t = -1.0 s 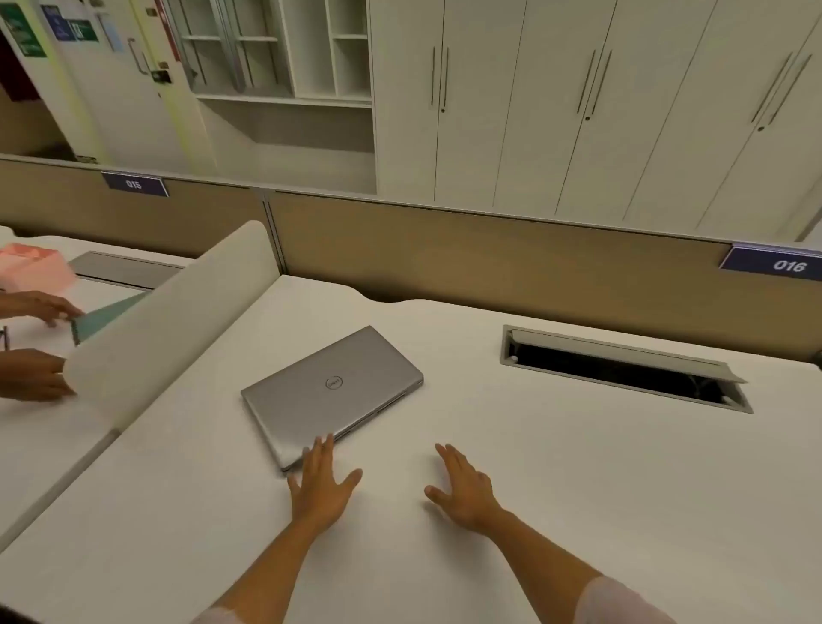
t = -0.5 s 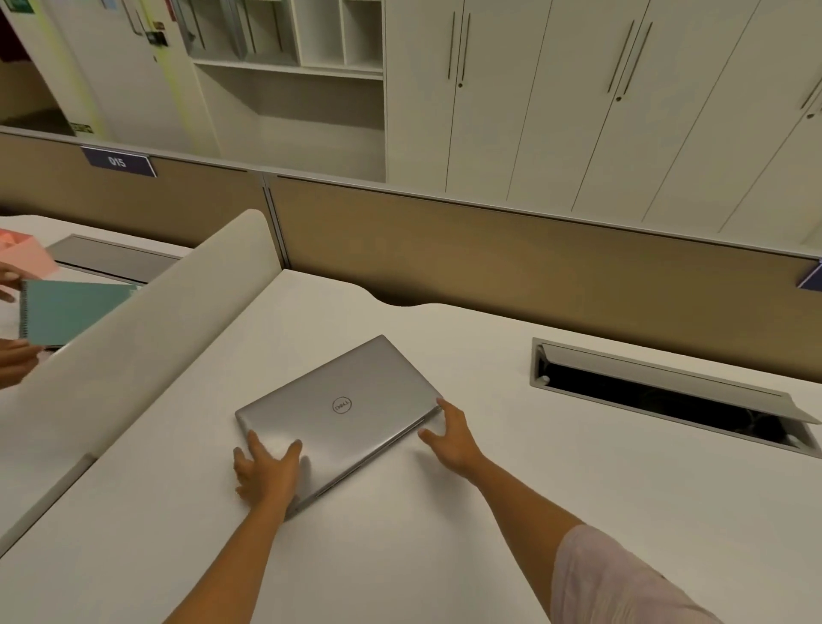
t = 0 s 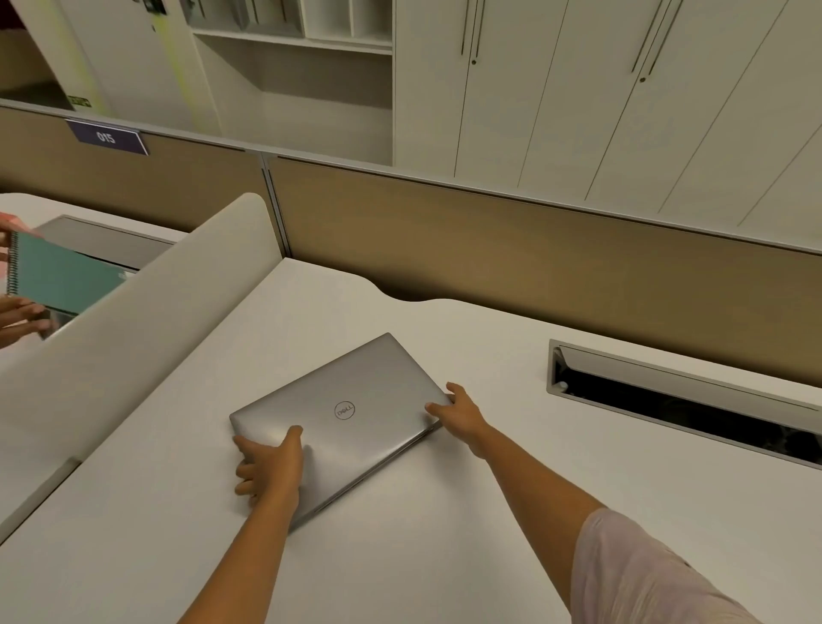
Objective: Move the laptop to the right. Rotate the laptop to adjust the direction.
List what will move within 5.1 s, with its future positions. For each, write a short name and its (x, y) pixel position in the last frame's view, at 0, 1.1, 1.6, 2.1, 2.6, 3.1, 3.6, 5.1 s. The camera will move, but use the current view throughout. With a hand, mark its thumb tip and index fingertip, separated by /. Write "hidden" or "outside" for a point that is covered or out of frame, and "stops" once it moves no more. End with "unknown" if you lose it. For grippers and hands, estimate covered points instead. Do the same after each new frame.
silver Dell laptop: (344, 414) (478, 541) (564, 608) outside outside outside outside outside
left hand: (299, 427)/(240, 440) (411, 479)/(362, 486) (507, 497)/(452, 477) (522, 509)/(472, 494) (499, 548)/(469, 503) outside/(411, 614) (532, 610)/outside (546, 502)/(508, 491)
right hand: (427, 405)/(448, 385) (570, 591)/outside outside outside outside outside/(668, 587) (630, 597)/(649, 565) outside

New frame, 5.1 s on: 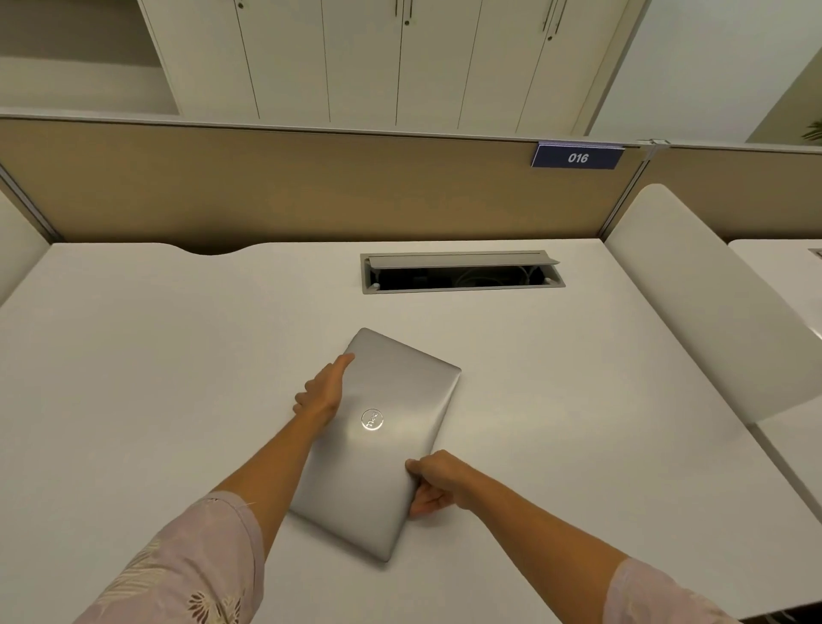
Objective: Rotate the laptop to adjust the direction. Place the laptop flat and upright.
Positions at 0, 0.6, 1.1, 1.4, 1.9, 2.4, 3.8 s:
silver Dell laptop: (372, 426) (372, 425) (372, 426) (372, 425) (387, 406) (396, 397) (401, 395)
left hand: (350, 353)/(335, 367) (318, 431)/(254, 464) (303, 435)/(284, 487) (288, 423)/(262, 487) (313, 370)/(276, 400) (337, 342)/(301, 361) (355, 462)/(346, 416)
right hand: (409, 468)/(414, 486) (439, 385)/(452, 360) (428, 384)/(447, 363) (437, 400)/(450, 369) (458, 414)/(480, 391) (460, 429)/(491, 417) (433, 449)/(438, 406)

